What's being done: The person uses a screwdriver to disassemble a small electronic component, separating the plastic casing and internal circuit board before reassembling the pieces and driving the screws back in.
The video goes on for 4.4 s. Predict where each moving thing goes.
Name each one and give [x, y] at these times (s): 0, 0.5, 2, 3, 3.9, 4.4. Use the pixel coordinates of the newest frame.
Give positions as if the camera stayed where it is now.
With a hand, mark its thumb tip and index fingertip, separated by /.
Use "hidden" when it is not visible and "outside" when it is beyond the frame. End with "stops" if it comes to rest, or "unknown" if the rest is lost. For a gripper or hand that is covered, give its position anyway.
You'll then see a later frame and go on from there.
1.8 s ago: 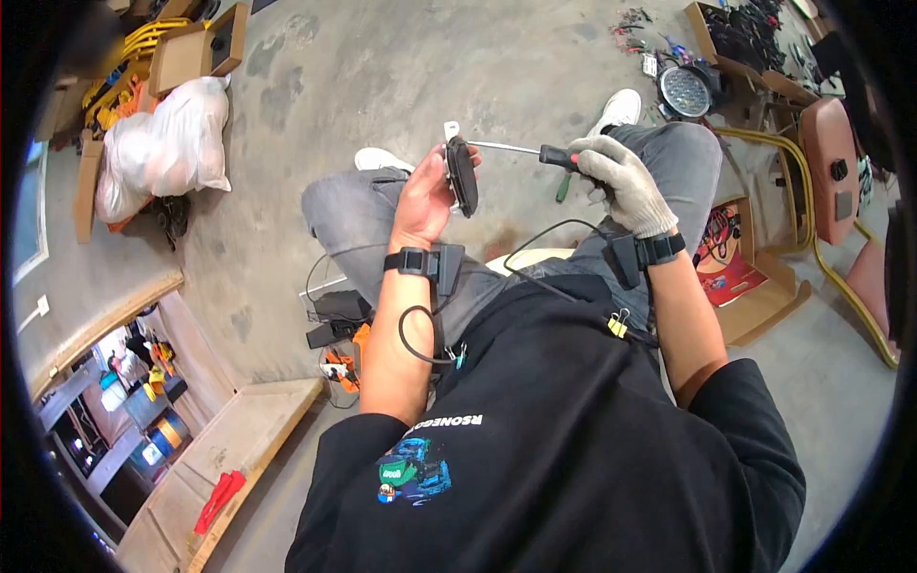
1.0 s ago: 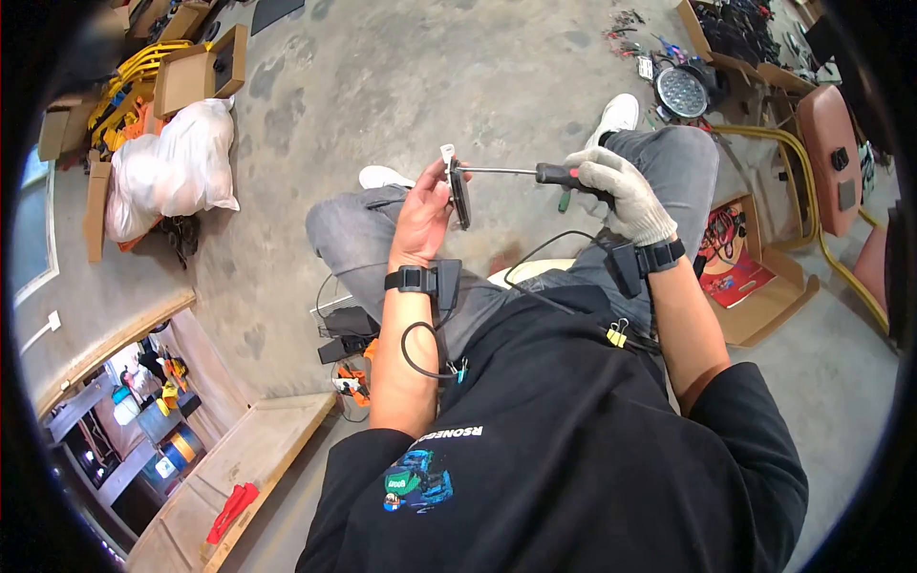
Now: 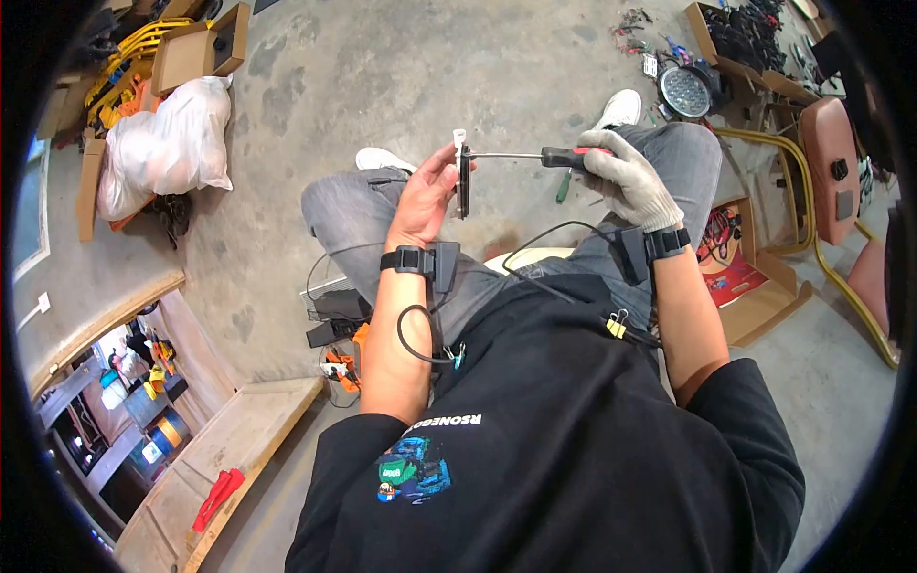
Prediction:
right hand: [599, 135]/[581, 141] [587, 147]/[575, 149] [584, 145]/[572, 148] [587, 139]/[574, 140] [584, 143]/[570, 143] [578, 144]/[568, 138]

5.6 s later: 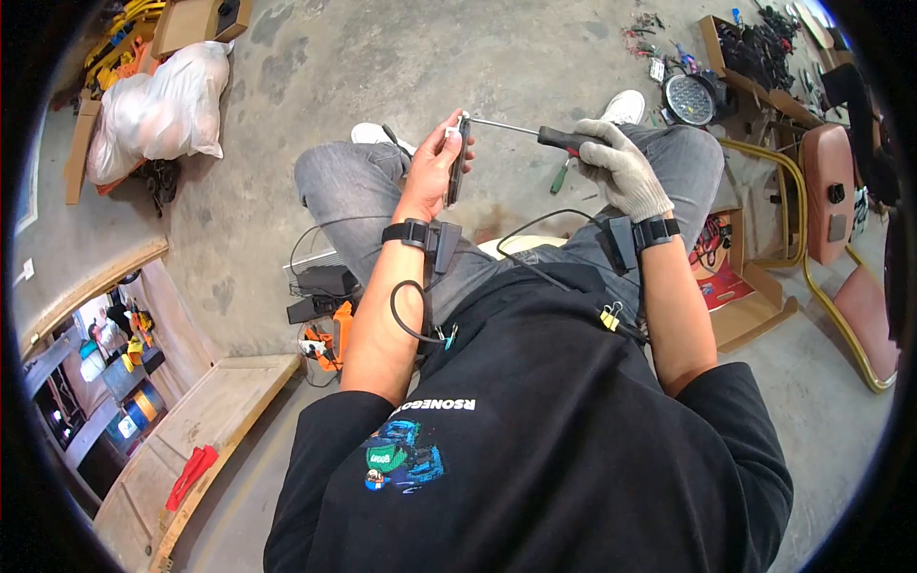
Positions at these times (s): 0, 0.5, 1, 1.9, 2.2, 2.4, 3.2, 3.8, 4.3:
screwdriver with black and red handle: [543, 135] [547, 130] [546, 135] [551, 133] [544, 143] [545, 143] [541, 148] [542, 147] [551, 152]
right hand: [586, 143]/[578, 129] [591, 140]/[583, 125] [590, 139]/[578, 128] [591, 136]/[580, 126] [586, 139]/[576, 132] [586, 137]/[576, 131] [585, 139]/[574, 139] [589, 135]/[573, 135] [592, 147]/[578, 160]

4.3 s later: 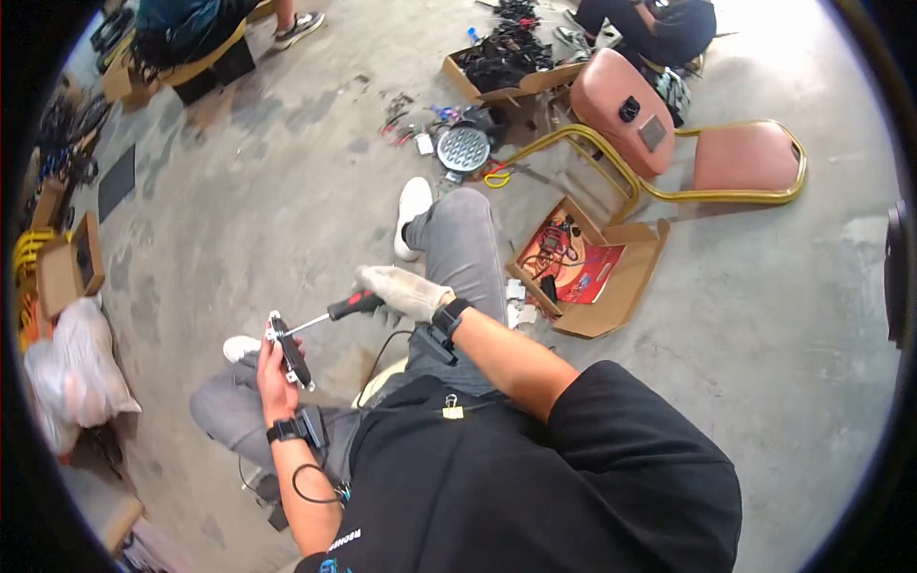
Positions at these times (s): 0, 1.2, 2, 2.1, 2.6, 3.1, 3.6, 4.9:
screwdriver with black and red handle: [335, 311] [338, 311] [343, 307] [343, 303] [352, 296] [345, 305] [338, 297] [331, 307]
right hand: [360, 286]/[362, 299] [358, 286]/[363, 296] [362, 296]/[364, 289] [359, 280]/[358, 273] [370, 274]/[363, 266] [368, 297]/[364, 288] [365, 281]/[356, 272] [355, 278]/[348, 274]

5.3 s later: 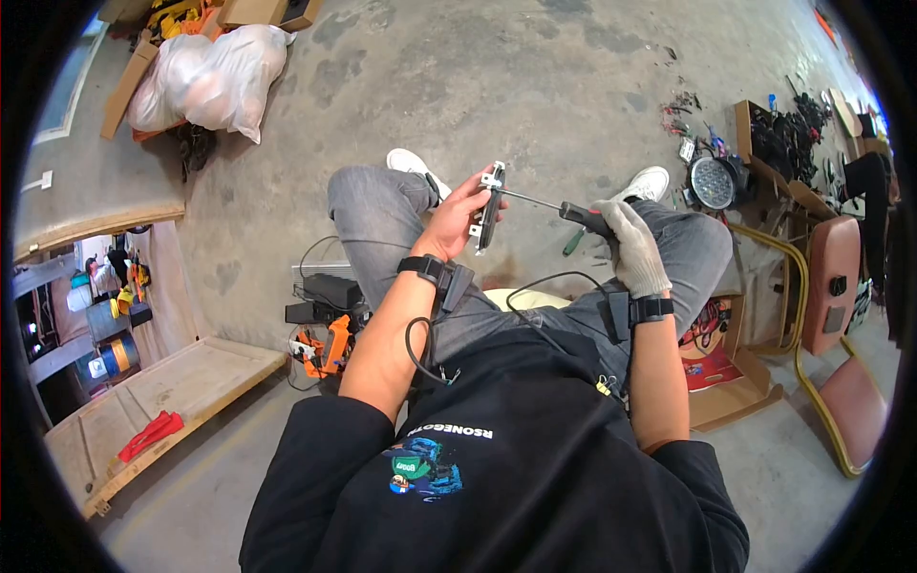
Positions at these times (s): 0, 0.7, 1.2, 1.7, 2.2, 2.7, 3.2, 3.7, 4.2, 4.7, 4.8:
black oblong electronic component with white mounting tabs: [490, 208] [488, 208] [487, 208] [487, 208] [488, 207] [488, 207] [489, 209] [490, 210] [492, 225] stops
screwdriver with black and red handle: [565, 211] [564, 210] [563, 209] [564, 208] [563, 211] [568, 209] [588, 185] [587, 192] [508, 180] stops
left hand: [487, 190]/[494, 168] [487, 193]/[494, 168] [486, 191]/[493, 168] [487, 192]/[493, 167] [487, 192]/[494, 167] [486, 190]/[492, 167] [485, 189]/[492, 170] [481, 185]/[497, 170] [496, 200]/[502, 178] [502, 204]/[511, 189] [504, 203]/[513, 190]
right hand: [607, 211]/[598, 203] [606, 208]/[597, 201] [606, 208]/[594, 204] [608, 211]/[596, 202] [604, 212]/[593, 203] [610, 211]/[599, 202] [608, 209]/[593, 200] [586, 211]/[576, 215] [507, 201]/[517, 182] stops

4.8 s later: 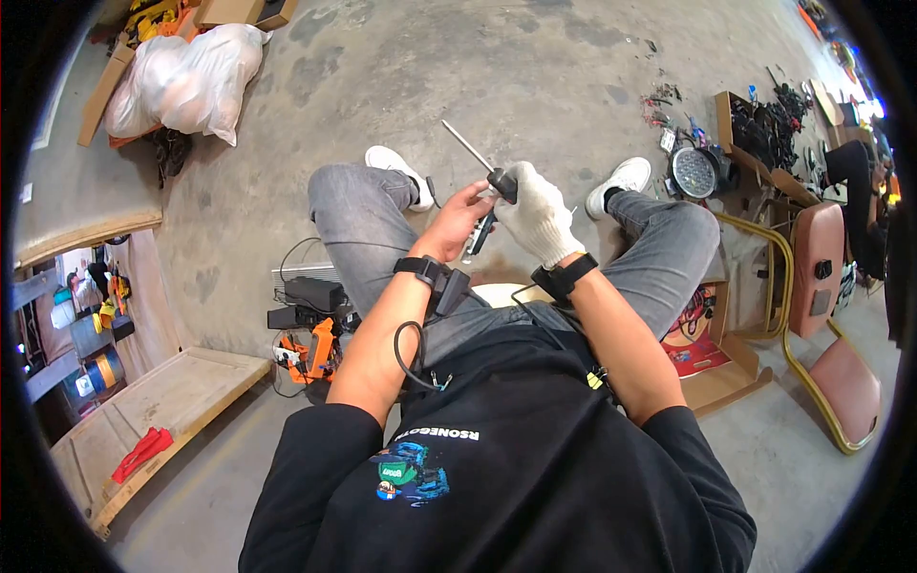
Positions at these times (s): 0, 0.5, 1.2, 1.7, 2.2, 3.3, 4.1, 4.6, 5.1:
black oblong electronic component with white mounting tabs: [483, 225] [484, 228] [482, 208] [479, 202] [480, 195] [491, 202] [469, 200] stops
screwdriver with black and red handle: [497, 176] [497, 178] [572, 179] [570, 177] [548, 182] [543, 185] [498, 203] [492, 209] [495, 211]
left hand: [493, 199]/[501, 185] [494, 202]/[502, 190] [473, 184]/[486, 181] [467, 180]/[487, 180] [465, 180]/[483, 173] [492, 194]/[507, 184] [470, 185]/[480, 183] [474, 186]/[479, 192] [478, 187]/[481, 193]
right hand: [500, 200]/[509, 182] [501, 201]/[512, 182] [556, 196]/[559, 201] [558, 186]/[558, 195] [573, 202]/[573, 189] [573, 206]/[564, 204] [780, 282]/[779, 287] [805, 313]/[821, 306] [805, 309]/[816, 305]

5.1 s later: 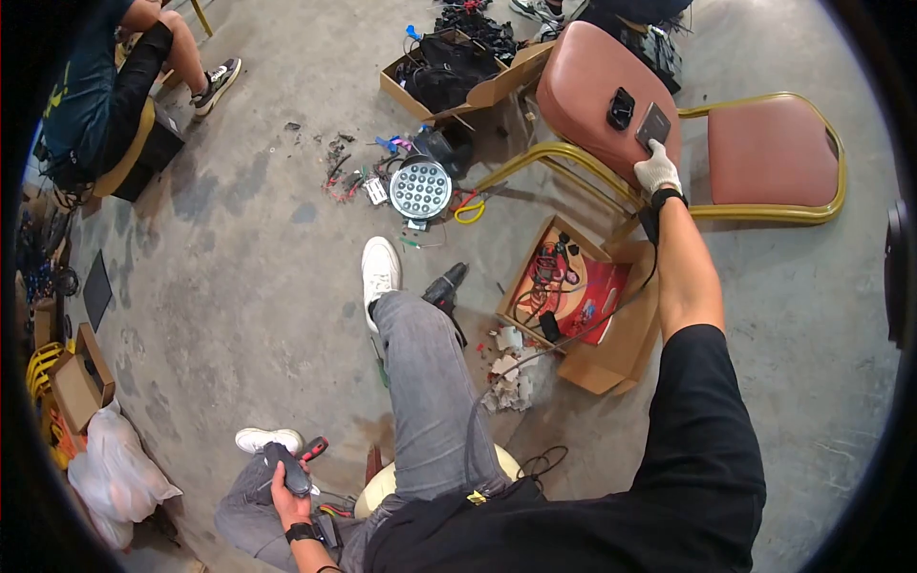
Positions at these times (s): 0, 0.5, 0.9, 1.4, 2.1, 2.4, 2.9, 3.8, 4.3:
right hand: [644, 162]/[651, 139] [654, 178]/[669, 167] [641, 162]/[649, 141] [647, 164]/[660, 141] [655, 182]/[669, 184] [626, 225]/[628, 233] [553, 235]/[554, 238] [323, 427]/[318, 407] [650, 186]/[669, 165]

